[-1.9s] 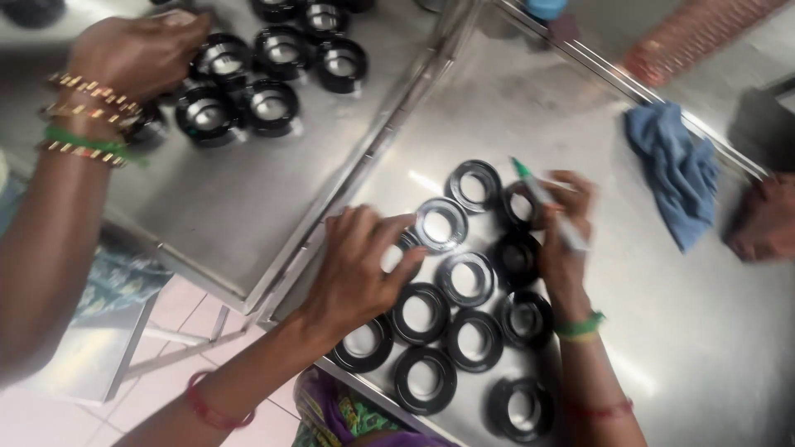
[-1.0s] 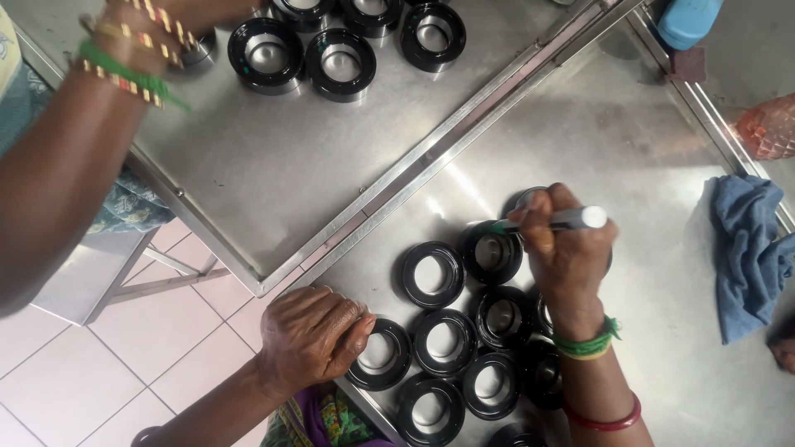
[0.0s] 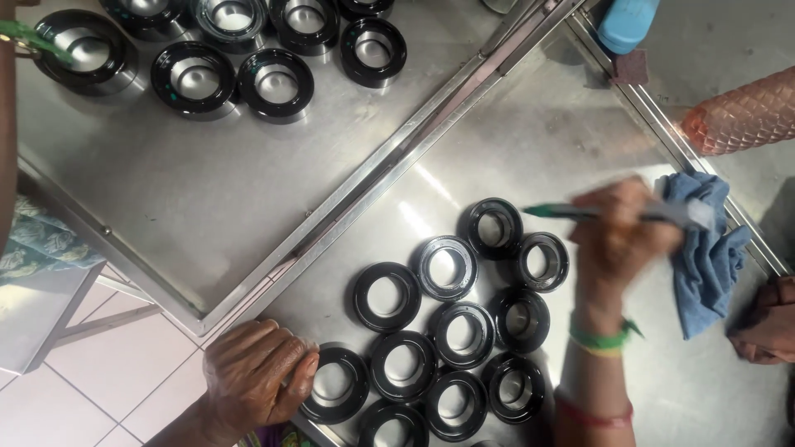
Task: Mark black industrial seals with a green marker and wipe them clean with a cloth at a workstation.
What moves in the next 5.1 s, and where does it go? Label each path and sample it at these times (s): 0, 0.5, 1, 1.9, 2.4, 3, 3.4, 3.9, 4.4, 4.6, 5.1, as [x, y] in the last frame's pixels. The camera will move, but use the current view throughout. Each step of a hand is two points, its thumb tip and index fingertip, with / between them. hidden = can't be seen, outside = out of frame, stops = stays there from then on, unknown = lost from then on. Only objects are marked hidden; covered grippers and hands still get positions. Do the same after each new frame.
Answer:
green marker: [617, 214] [611, 231] [597, 306] [518, 319] [494, 288] [468, 270] [405, 355] [492, 359] [463, 319] [543, 338] [496, 367]
left hand: [313, 347]/[308, 349] [306, 340]/[302, 347] [310, 347]/[305, 348] [314, 351]/[302, 357] [317, 354]/[306, 353] [320, 355]/[310, 350] [291, 357]/[290, 349] [265, 322]/[290, 335] [348, 311]/[343, 306] [364, 322]/[350, 311] [367, 327]/[359, 313]
right hand: [632, 184]/[591, 204] [621, 196]/[589, 220] [604, 278]/[572, 296] [504, 289]/[488, 304] [487, 266]/[474, 283] [440, 251]/[435, 269] [366, 330]/[380, 341] [513, 352]/[462, 343] [440, 293]/[446, 323] [540, 320]/[508, 321] [482, 341]/[477, 358]

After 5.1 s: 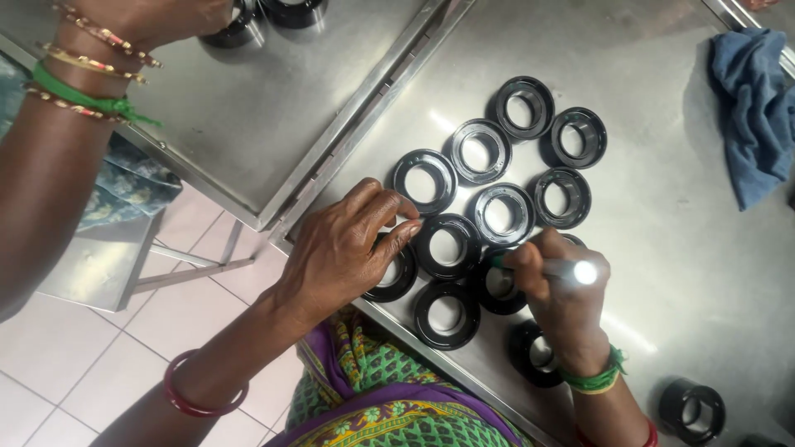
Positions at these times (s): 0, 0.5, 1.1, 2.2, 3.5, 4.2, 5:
green marker: [547, 267] [645, 239] [656, 272] [524, 311] [700, 331] [785, 348] [742, 440]
left hand: [416, 231]/[407, 220] [411, 231]/[407, 223] [411, 245]/[406, 231] [421, 251]/[417, 238] [485, 280]/[483, 269] [474, 270]/[474, 257] [475, 266]/[469, 254]
right hand: [531, 241]/[526, 262] [653, 209]/[614, 235] [644, 240]/[621, 264] [493, 280]/[507, 304] [711, 305]/[671, 318] [792, 319]/[741, 327] [747, 418]/[732, 417]

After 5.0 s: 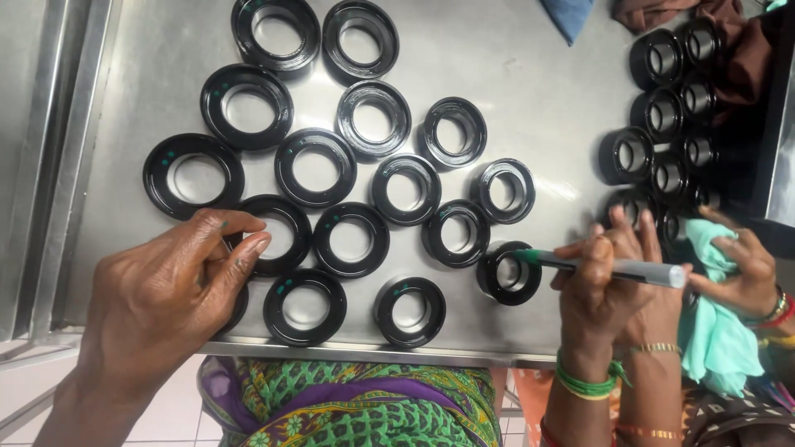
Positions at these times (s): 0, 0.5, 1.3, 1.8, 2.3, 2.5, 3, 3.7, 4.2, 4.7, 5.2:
green marker: [601, 266] [679, 279] [527, 129] [613, 140] [526, 114] [533, 113] [597, 111] [467, 96] outside stops
green marker cap: hidden [314, 263] [325, 241] [371, 245] [344, 238] [337, 235] [371, 222] [396, 162] outside stops
black ring seal: [276, 31] [276, 31] [276, 31] [276, 31] [276, 31] [276, 31] [276, 31] [276, 31] [276, 31] [276, 31] [257, 9]
black ring seal: [360, 41] [360, 41] [360, 41] [360, 41] [360, 41] [360, 41] [360, 41] [360, 41] [360, 41] [360, 41] [347, 16]
black ring seal: [246, 107] [246, 107] [246, 107] [246, 107] [246, 107] [246, 107] [246, 107] [246, 107] [246, 107] [246, 107] [241, 75]
black ring seal: [373, 119] [373, 119] [373, 119] [373, 119] [373, 119] [373, 119] [373, 119] [373, 119] [373, 119] [373, 119] [324, 92]
black ring seal: [194, 176] [194, 176] [194, 176] [194, 176] [194, 176] [194, 176] [194, 176] [194, 176] [194, 176] [194, 176] [157, 129]
black ring seal: [271, 235] [271, 235] [271, 235] [271, 235] [271, 235] [271, 235] [271, 235] [271, 235] [271, 235] [271, 235] [201, 203]
left hand: [259, 246]/[245, 237] [322, 274]/[319, 223] [307, 242]/[304, 207] [342, 245]/[336, 202] [320, 248]/[316, 201] [311, 243]/[307, 201] [327, 237]/[316, 185] [334, 200]/[325, 174] [201, 240]/[236, 204] [254, 265]/[280, 201] [182, 191]/[194, 150]
right hand: [596, 246]/[592, 248] [569, 224]/[586, 155] [499, 78]/[492, 118] [617, 83]/[563, 123] [490, 63]/[485, 104] [503, 59]/[495, 102] [602, 49]/[542, 99] [424, 43]/[395, 95] [354, 148]/[284, 53] [356, 123]/[235, 102] [339, 85]/[260, 75]

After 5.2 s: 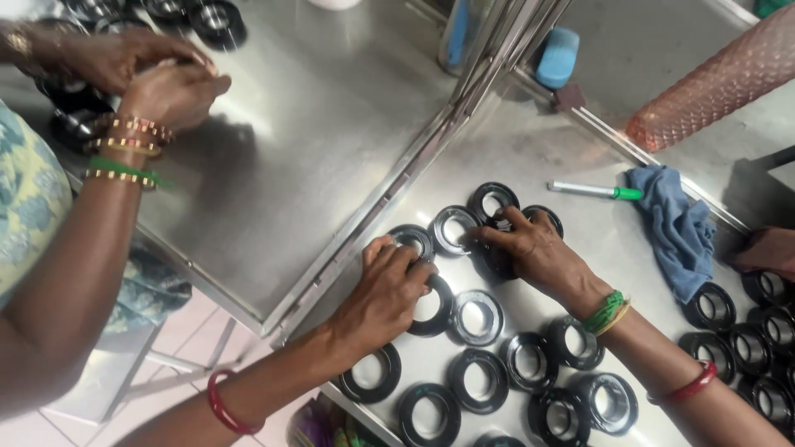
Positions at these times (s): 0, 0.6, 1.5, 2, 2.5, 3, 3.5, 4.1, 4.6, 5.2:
black ring seal: [493, 206] [394, 146] hidden hidden hidden outside stops
black ring seal: [540, 225] [447, 146] hidden hidden hidden [369, 15] stops
black ring seal: [456, 231] [358, 185] [322, 81] stops
black ring seal: [499, 258] [407, 192] [370, 78] stops
black ring seal: [409, 247] [281, 192] [253, 55] stops
black ring seal: [426, 304] [310, 239] [304, 128] stops
black ring seal: [475, 318] [475, 318] [475, 318] [475, 318] [491, 309] [454, 301] [347, 256] [183, 187] [206, 93] [228, 66]
black ring seal: [478, 380] [478, 380] [478, 380] [478, 380] [536, 387] [505, 336] [467, 265] [250, 167] [268, 103] [308, 85]
black ring seal: [368, 369] [368, 369] [368, 369] [464, 381] [495, 392] [470, 383] [436, 320] [242, 231] [240, 147] [263, 123]
black ring seal: [528, 363] [528, 363] [528, 363] [528, 363] [539, 325] [535, 291] [520, 214] [348, 172] [314, 140] hidden
black ring seal: [575, 341] [575, 341] [575, 341] [575, 341] [570, 289] [582, 282] [556, 219] [387, 133] [359, 107] [370, 111]
black ring seal: [559, 418] [559, 418] [559, 418] [559, 418] [578, 370] [573, 337] [556, 265] [399, 187] [362, 162] [370, 165]
black ring seal: [607, 402] [607, 402] [607, 402] [607, 402] [617, 329] [626, 326] [589, 274] [448, 141] [423, 127] [432, 137]
left hand: [400, 288]/[424, 268] [304, 224]/[312, 207] [376, 389]/[456, 392] [475, 351]/[533, 384] [494, 365]/[521, 378] [484, 345]/[487, 347] [437, 307]/[453, 280] [237, 214]/[246, 181] [247, 145]/[262, 117] [360, 164]/[367, 120]
right hand: [514, 259]/[468, 235] [407, 191]/[373, 180] [596, 416]/[602, 369] outside/[590, 367] [588, 379]/[548, 318] [569, 340]/[544, 301] [554, 265]/[532, 227] [406, 188]/[360, 175] [365, 158]/[327, 147] [383, 158]/[354, 132]

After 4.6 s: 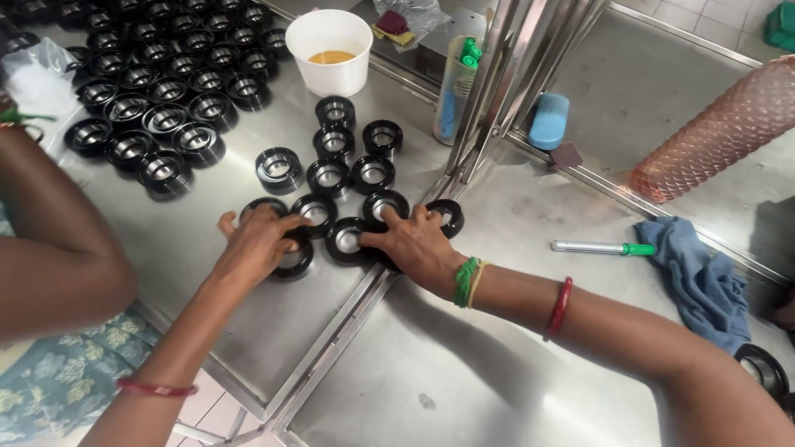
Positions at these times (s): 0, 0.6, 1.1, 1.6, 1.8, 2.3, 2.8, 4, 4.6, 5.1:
black ring seal: [263, 216] [277, 200] [277, 200] [277, 200] [277, 200] hidden hidden hidden hidden hidden
black ring seal: [312, 215] [342, 198] [342, 198] [314, 184] [307, 164] hidden hidden hidden hidden hidden
black ring seal: [288, 255] [303, 237] [303, 237] [303, 237] [303, 237] hidden hidden hidden hidden hidden
black ring seal: [386, 209] [397, 211] [381, 218] [363, 195] [356, 168] hidden hidden hidden hidden hidden
black ring seal: [393, 255] [402, 257] [382, 260] [367, 237] [372, 205] hidden hidden hidden hidden hidden
black ring seal: [442, 219] [450, 225] [457, 241] [428, 232] [411, 221] [449, 190] stops
black ring seal: outside outside outside outside outside outside outside [312, 299] [307, 254] hidden
black ring seal: outside outside outside outside outside outside outside outside [360, 372] [373, 304]
black ring seal: hidden hidden hidden hidden hidden hidden outside [567, 406] [355, 306] [377, 254]
left hand: [295, 250]/[307, 226] [389, 257]/[392, 219] [375, 257]/[374, 226] [364, 234]/[358, 206] [366, 201]/[357, 178] [325, 219]/[276, 190] unknown
right hand: [392, 251]/[360, 245] [409, 250]/[382, 231] [450, 265]/[445, 236] [428, 249]/[424, 233] [414, 242]/[394, 242] [511, 259]/[505, 246] outside outside/[522, 412] [376, 360]/[346, 346] [523, 259]/[505, 242]

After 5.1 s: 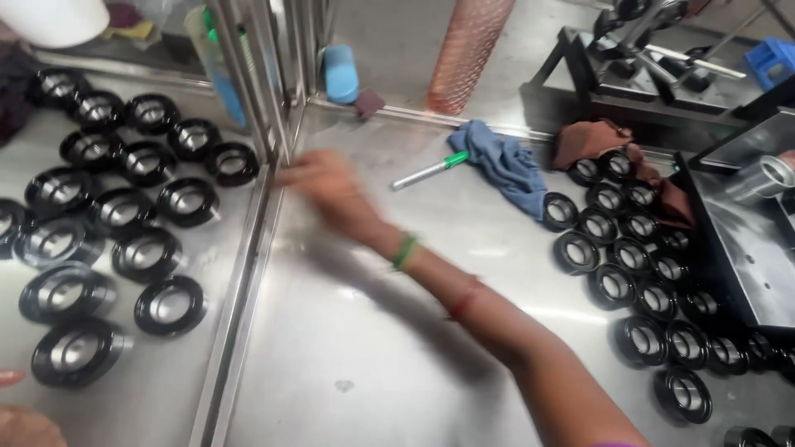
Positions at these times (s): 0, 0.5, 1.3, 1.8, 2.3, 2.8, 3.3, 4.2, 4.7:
blue cloth: [503, 164] [501, 201] [674, 372] [544, 304] [480, 223] [397, 76] stops
brown cloth: [665, 192] [665, 192] [665, 192] [665, 192] [665, 192] [665, 192] [666, 187] [696, 204] [482, 400]
right hand: [309, 194]/[283, 185] [543, 186]/[536, 190] [749, 334]/[717, 339] [611, 346]/[622, 309] [590, 311]/[588, 285] [638, 175]/[640, 168] [636, 148]/[643, 139] outside [658, 404]/[726, 286]

